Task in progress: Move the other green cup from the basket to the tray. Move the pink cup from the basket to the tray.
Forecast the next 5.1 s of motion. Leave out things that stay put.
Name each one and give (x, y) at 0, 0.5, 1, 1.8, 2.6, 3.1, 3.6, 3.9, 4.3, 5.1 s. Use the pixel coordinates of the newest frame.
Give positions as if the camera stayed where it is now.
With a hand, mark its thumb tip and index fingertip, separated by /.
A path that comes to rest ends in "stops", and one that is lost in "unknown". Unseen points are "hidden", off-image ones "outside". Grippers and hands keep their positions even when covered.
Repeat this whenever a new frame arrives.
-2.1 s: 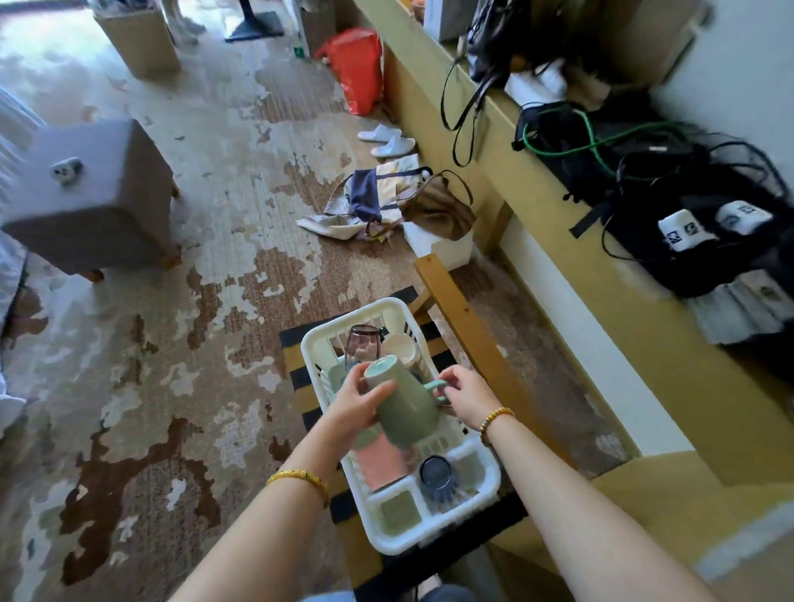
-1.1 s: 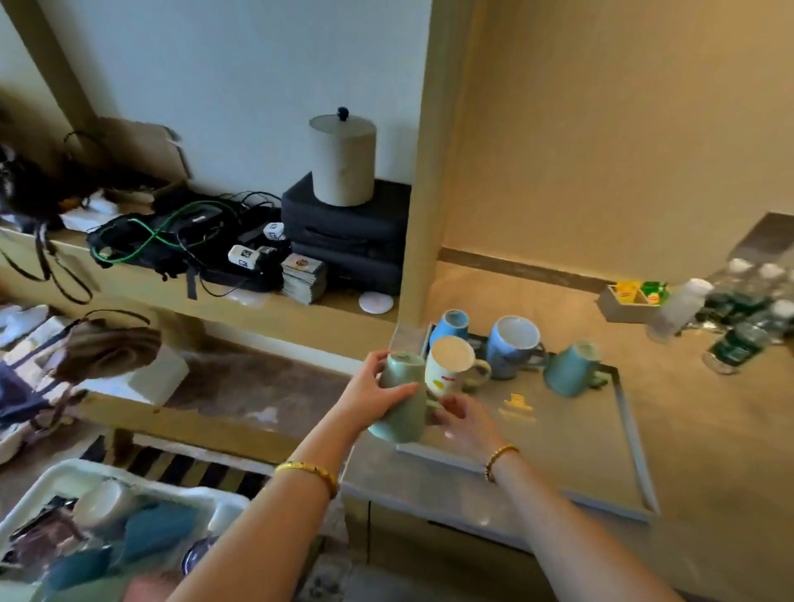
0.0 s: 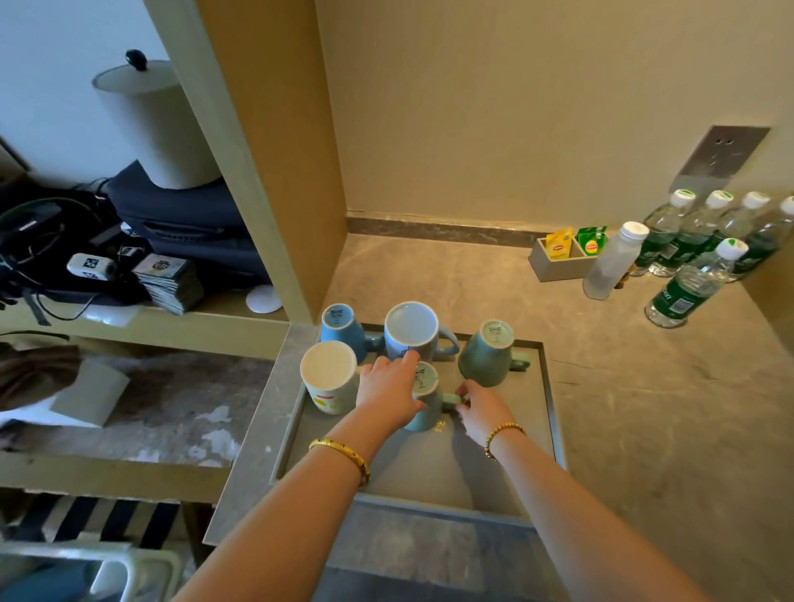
green mug: outside outside outside outside outside outside outside outside outside (122, 446)
left hand: (425, 400)/(416, 358) (424, 391)/(409, 342) (264, 392)/(266, 370) outside outside outside outside outside outside (112, 439)/(76, 414)
right hand: (457, 401)/(455, 397) (457, 407)/(457, 382) (319, 387)/(322, 361) outside outside outside outside outside outside (193, 440)/(180, 377)

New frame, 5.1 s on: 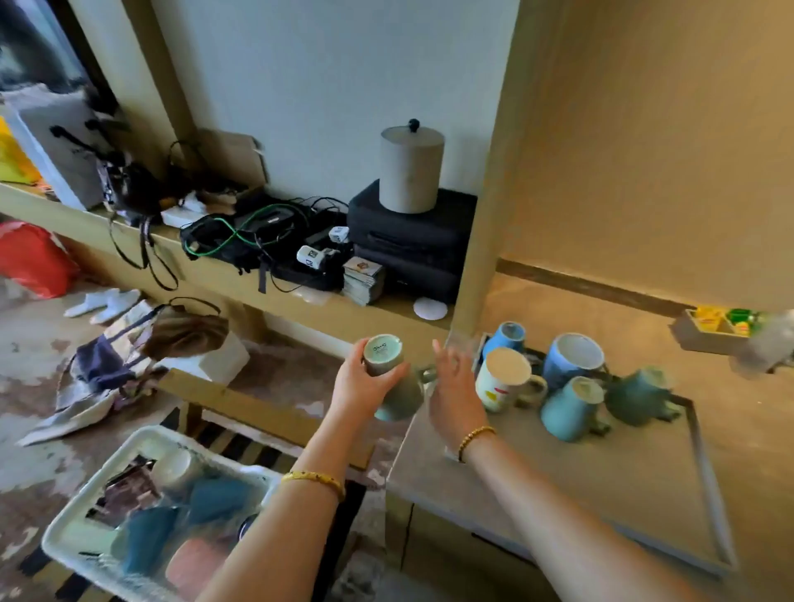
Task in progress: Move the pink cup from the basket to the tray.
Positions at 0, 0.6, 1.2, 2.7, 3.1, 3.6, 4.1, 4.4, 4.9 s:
green mug: (391, 376) (630, 395) (667, 436) (653, 442) stops
pink mug: (196, 566) (196, 566) (196, 566) (196, 566) (196, 566) (196, 566) (196, 566) (200, 554) (217, 558)
left hand: (409, 364)/(385, 342) (671, 410)/(646, 371) (705, 446)/(685, 408) (580, 353)/(582, 344) (344, 382)/(346, 369) (183, 471)/(194, 455) (180, 522)/(169, 517) (200, 553)/(179, 564) (217, 533)/(160, 568)
right hand: (436, 387)/(436, 339) (663, 420)/(646, 410) (711, 449)/(702, 448) (612, 374)/(607, 363) (383, 391)/(377, 383) (242, 453)/(236, 445) (211, 503)/(210, 493) (221, 526)/(222, 516) (241, 540)/(234, 539)

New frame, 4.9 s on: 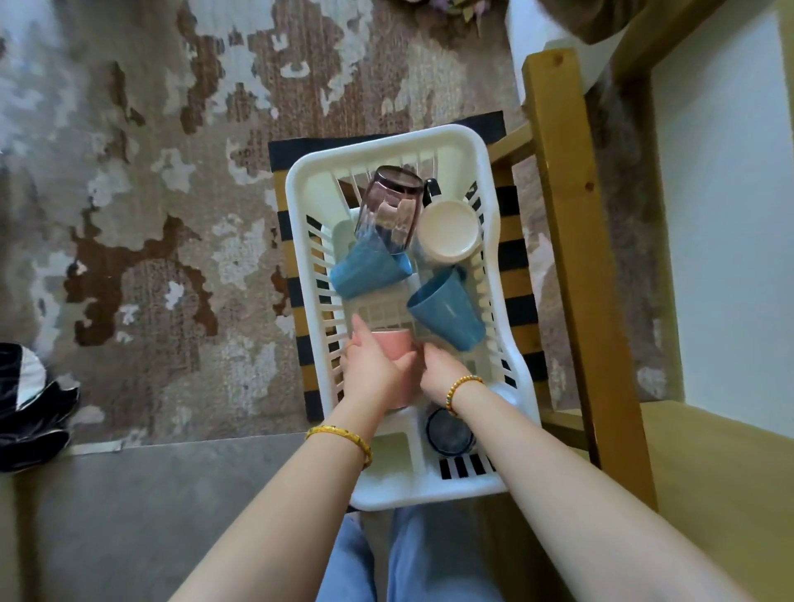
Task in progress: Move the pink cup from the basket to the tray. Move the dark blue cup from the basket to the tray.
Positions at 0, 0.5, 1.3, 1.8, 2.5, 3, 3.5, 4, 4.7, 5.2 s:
pink mug: (395, 365) (395, 351) outside hidden outside outside outside outside stops
left hand: (414, 350)/(350, 310) (419, 346)/(346, 299) outside unknown
right hand: (423, 373)/(418, 350) (425, 360)/(418, 350) outside unknown

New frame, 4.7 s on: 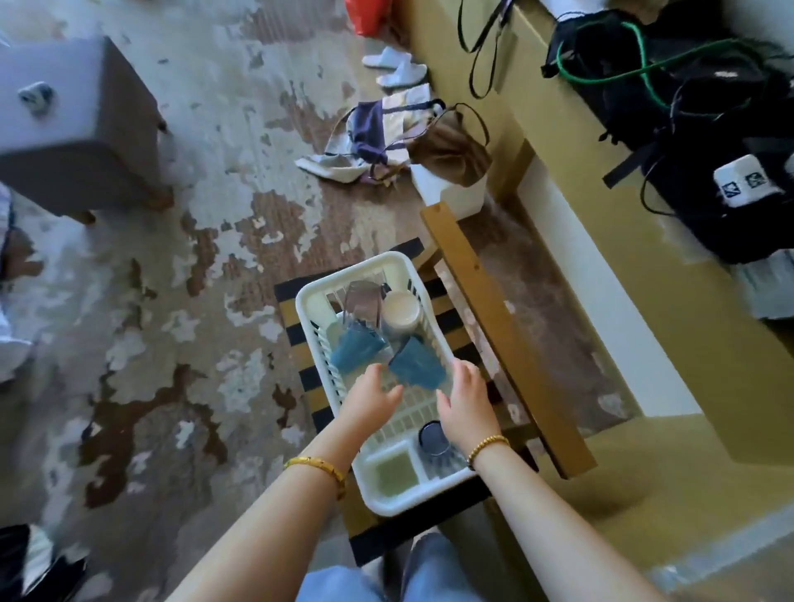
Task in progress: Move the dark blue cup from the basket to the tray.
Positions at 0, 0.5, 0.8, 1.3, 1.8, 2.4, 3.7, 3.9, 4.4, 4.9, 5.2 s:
dark blue mug: (418, 364) (418, 364) (407, 358) (400, 377) (382, 364) (374, 318) outside outside outside outside outside
left hand: (402, 382)/(379, 360) (403, 362)/(375, 364) (411, 357)/(396, 365) (409, 365)/(378, 372) (386, 351)/(353, 355) (346, 307)/(341, 312) outside outside outside outside outside
right hand: (438, 387)/(450, 355) (411, 373)/(421, 342) (416, 375)/(422, 339) (417, 391)/(411, 359) (388, 384)/(397, 350) (373, 345)/(397, 329) outside outside outside outside outside

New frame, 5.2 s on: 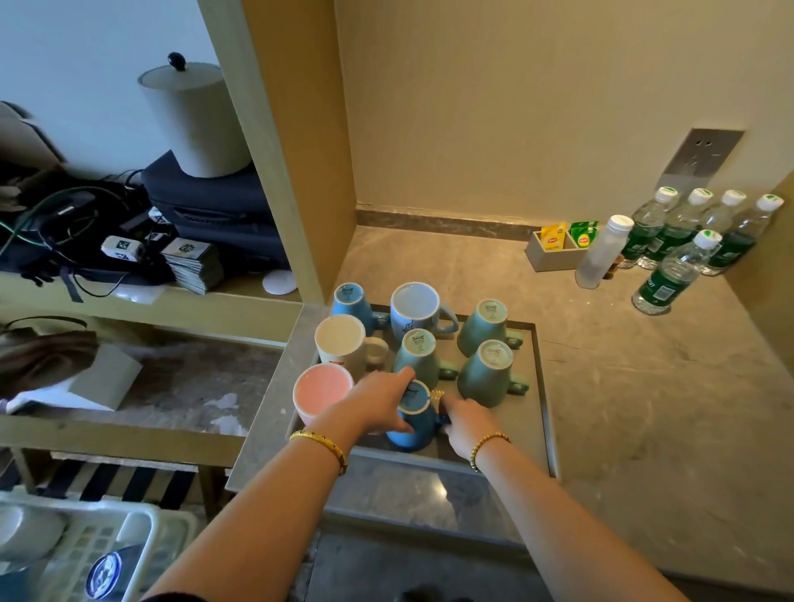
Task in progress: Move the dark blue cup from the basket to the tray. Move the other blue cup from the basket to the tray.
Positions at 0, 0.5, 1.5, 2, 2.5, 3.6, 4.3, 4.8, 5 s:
blue mug: (12, 586) (12, 586) (12, 586) (12, 586) (12, 586) outside (11, 588) outside outside
purple tinted glass: outside outside outside outside outside (43, 574) (86, 569) (46, 569) (55, 562)
left hand: (412, 431)/(411, 387) (408, 387)/(406, 355) outside outside outside outside (28, 577)/outside outside outside
right hand: (444, 420)/(444, 409) (447, 390)/(441, 370) outside outside outside (2, 594)/(15, 555) (50, 594)/(30, 561) outside outside

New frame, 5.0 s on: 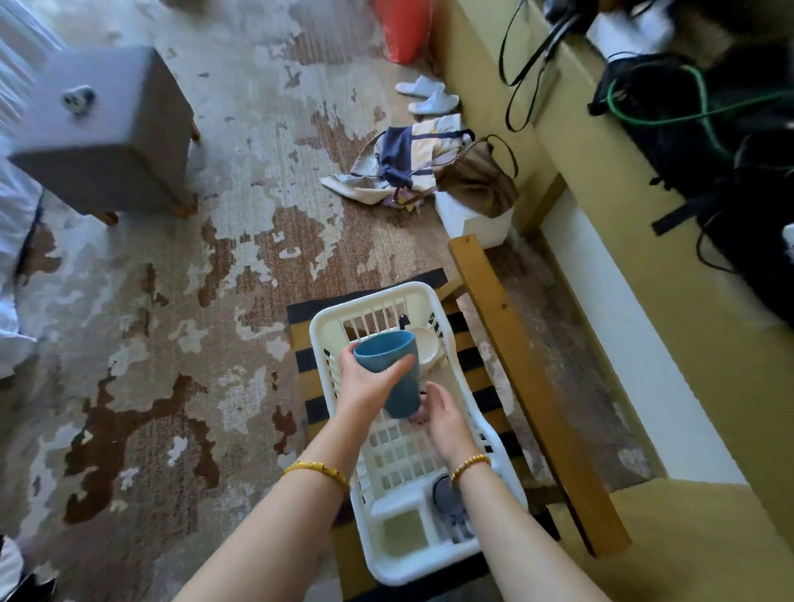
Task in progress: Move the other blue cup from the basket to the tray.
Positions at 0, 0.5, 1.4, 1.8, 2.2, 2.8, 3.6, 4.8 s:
blue mug: (391, 371) (539, 421) hidden hidden outside outside outside outside
left hand: (409, 357)/(363, 339) (540, 389)/(489, 386) unknown
right hand: (426, 386)/(413, 383) (554, 495)/(583, 471) unknown

